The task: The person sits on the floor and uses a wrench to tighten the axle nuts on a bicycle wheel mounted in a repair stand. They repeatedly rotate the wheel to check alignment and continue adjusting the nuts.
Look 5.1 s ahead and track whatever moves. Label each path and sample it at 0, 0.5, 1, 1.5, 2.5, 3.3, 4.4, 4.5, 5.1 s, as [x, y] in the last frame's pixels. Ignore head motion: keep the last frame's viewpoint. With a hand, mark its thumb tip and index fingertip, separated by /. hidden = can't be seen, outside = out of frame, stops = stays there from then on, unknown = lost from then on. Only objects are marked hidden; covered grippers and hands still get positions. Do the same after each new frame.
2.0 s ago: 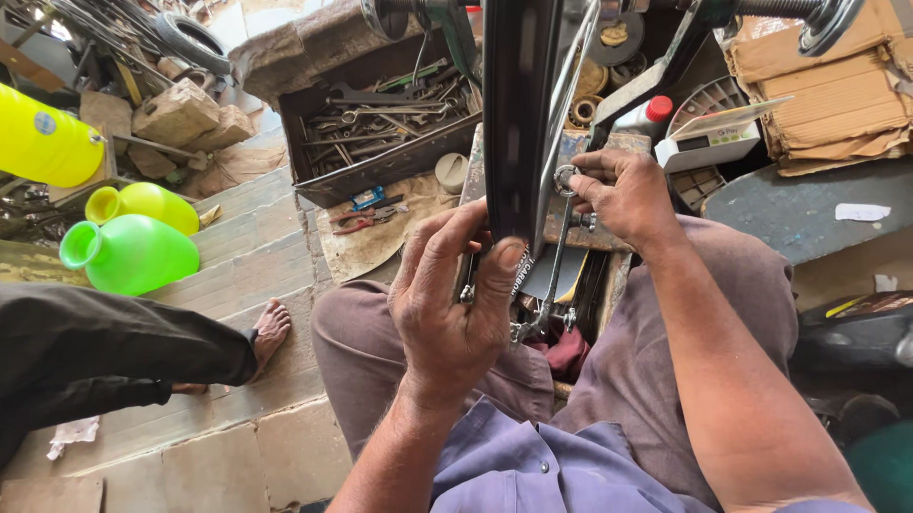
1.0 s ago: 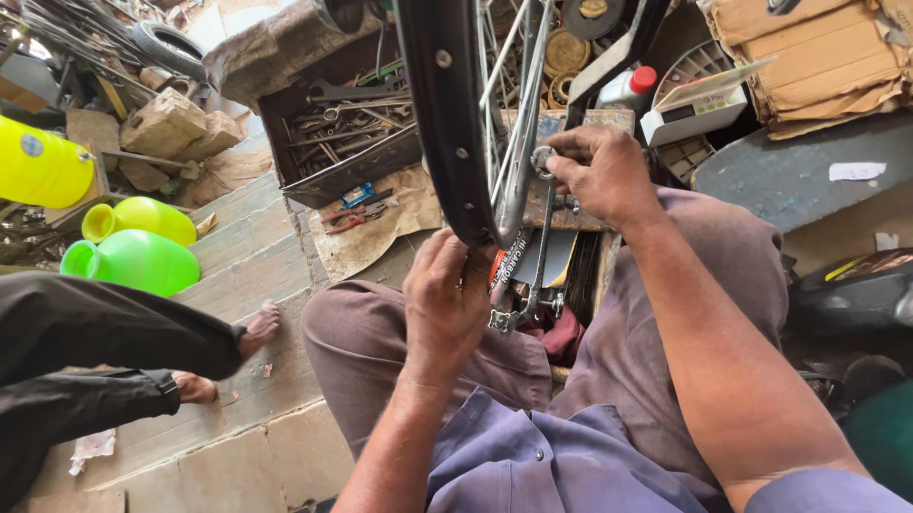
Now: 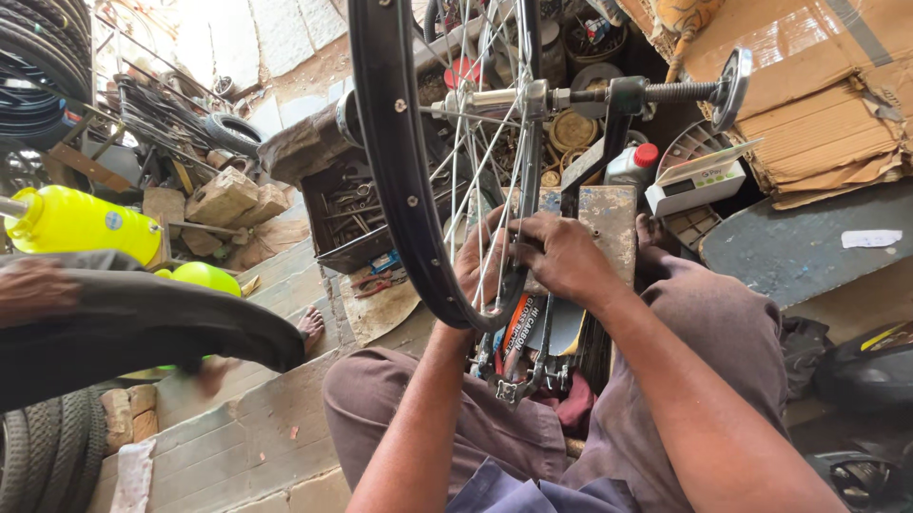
black-rimmed spoked bicycle wheel: [454, 150] [468, 149] [458, 152] [455, 153] [448, 170] [459, 175] [459, 181] [459, 180] [479, 196]
small round metal spoke wrench: [516, 245] [518, 250] [512, 255] [515, 244] [514, 252] [514, 232] [507, 257] [508, 253] [548, 244]
left hand: [504, 236]/[504, 209] [513, 249]/[501, 213] [509, 239]/[505, 233] [506, 230]/[503, 214] [520, 244]/[493, 235] [493, 223]/[502, 210] [513, 248]/[498, 237] [504, 246]/[497, 241] [427, 150]/[429, 149]
right hand: [505, 248]/[508, 225] [520, 243]/[514, 231] [524, 255]/[515, 228] [515, 248]/[512, 226] [530, 266]/[518, 230] [519, 241]/[513, 213] [515, 269]/[496, 227] [512, 263]/[499, 225] [554, 241]/[550, 223]

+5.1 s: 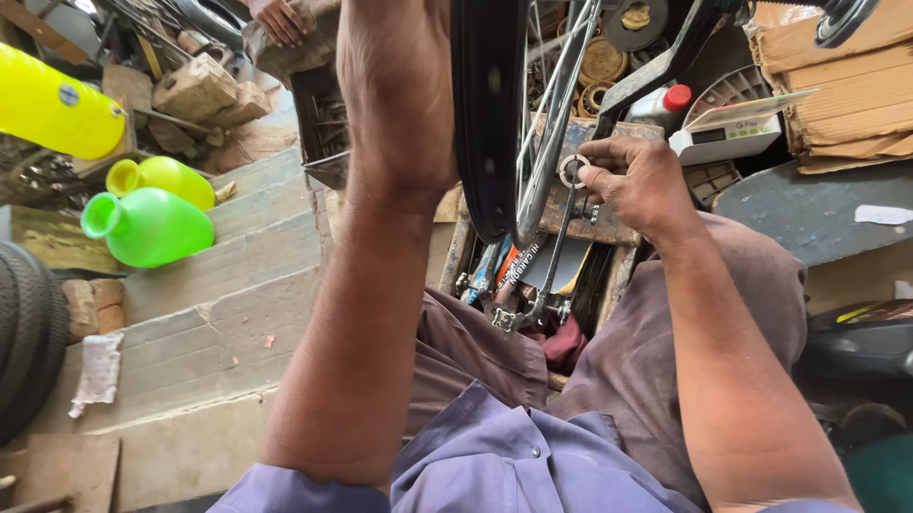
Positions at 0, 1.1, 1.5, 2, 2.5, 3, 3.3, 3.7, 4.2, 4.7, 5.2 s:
black-rimmed spoked bicycle wheel: [514, 100] [539, 109] stops
left hand: [470, 21]/[468, 25] [474, 222]/[473, 222] [480, 219]/[480, 221] [485, 218]/[486, 220] [488, 218]/[488, 221] stops

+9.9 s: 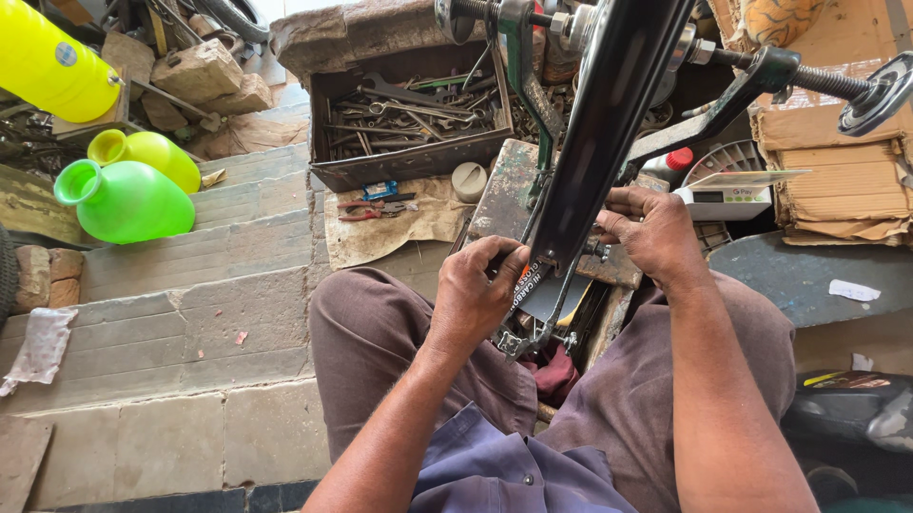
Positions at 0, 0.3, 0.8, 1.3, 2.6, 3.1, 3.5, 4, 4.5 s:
left hand: [527, 251]/[523, 250] [528, 251]/[524, 250] [528, 253]/[524, 252] [527, 255]/[525, 253] [529, 253]/[525, 251] [526, 253]/[523, 232] [557, 211]/[549, 184] [519, 279]/[515, 243] [527, 255]/[522, 221]

